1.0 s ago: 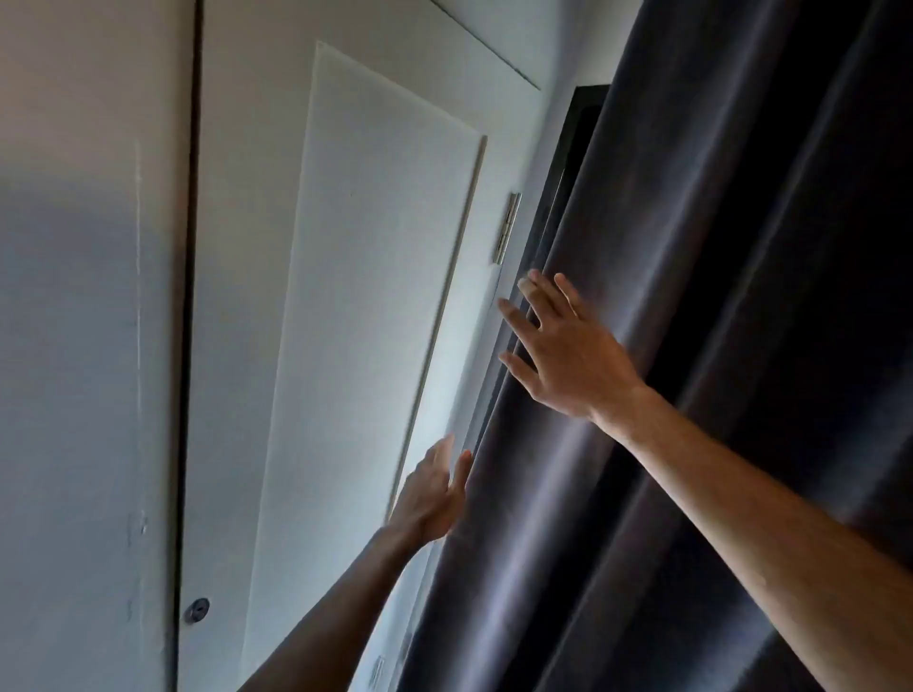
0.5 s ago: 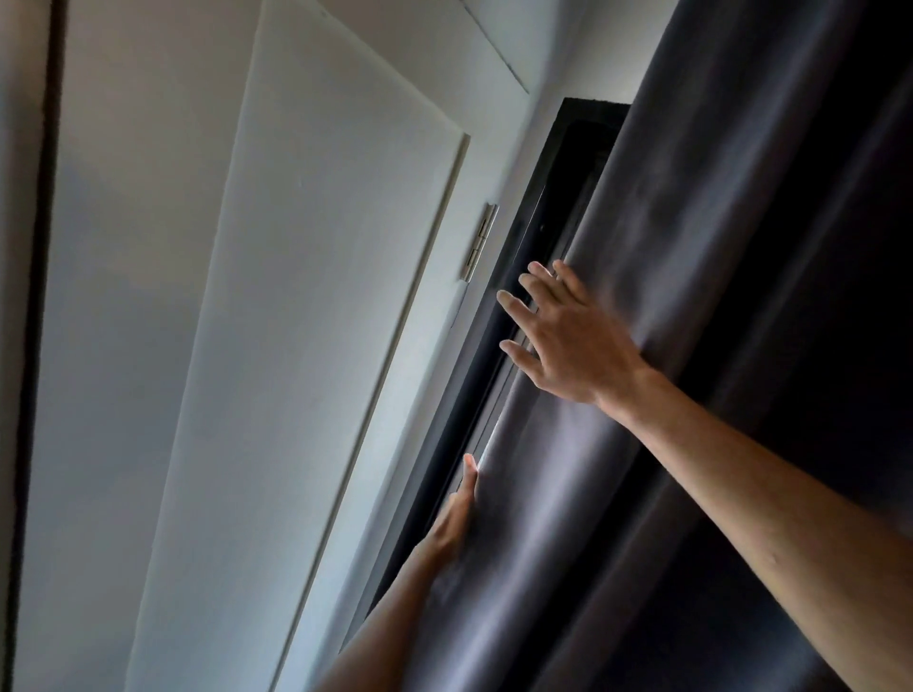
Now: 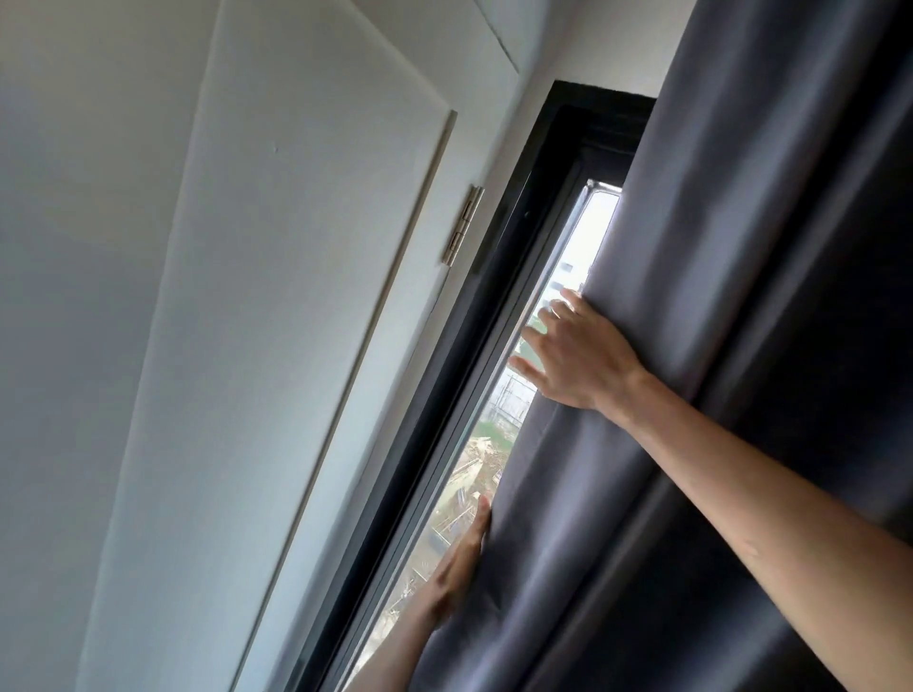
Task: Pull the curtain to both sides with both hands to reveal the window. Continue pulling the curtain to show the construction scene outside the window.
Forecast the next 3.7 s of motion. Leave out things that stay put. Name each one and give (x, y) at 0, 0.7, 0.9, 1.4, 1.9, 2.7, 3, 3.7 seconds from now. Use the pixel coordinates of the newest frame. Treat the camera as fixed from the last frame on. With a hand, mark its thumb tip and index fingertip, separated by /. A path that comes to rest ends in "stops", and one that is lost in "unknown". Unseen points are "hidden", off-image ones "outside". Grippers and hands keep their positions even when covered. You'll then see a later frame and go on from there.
dark gray curtain: (713, 371) (862, 470) outside outside hidden hidden hidden hidden
left hand: (487, 499)/(510, 502) (439, 585)/(462, 594) (513, 646)/(524, 654) outside outside unknown
right hand: (511, 359)/(538, 338) (580, 396)/(646, 420) (720, 470)/(754, 460) outside unknown

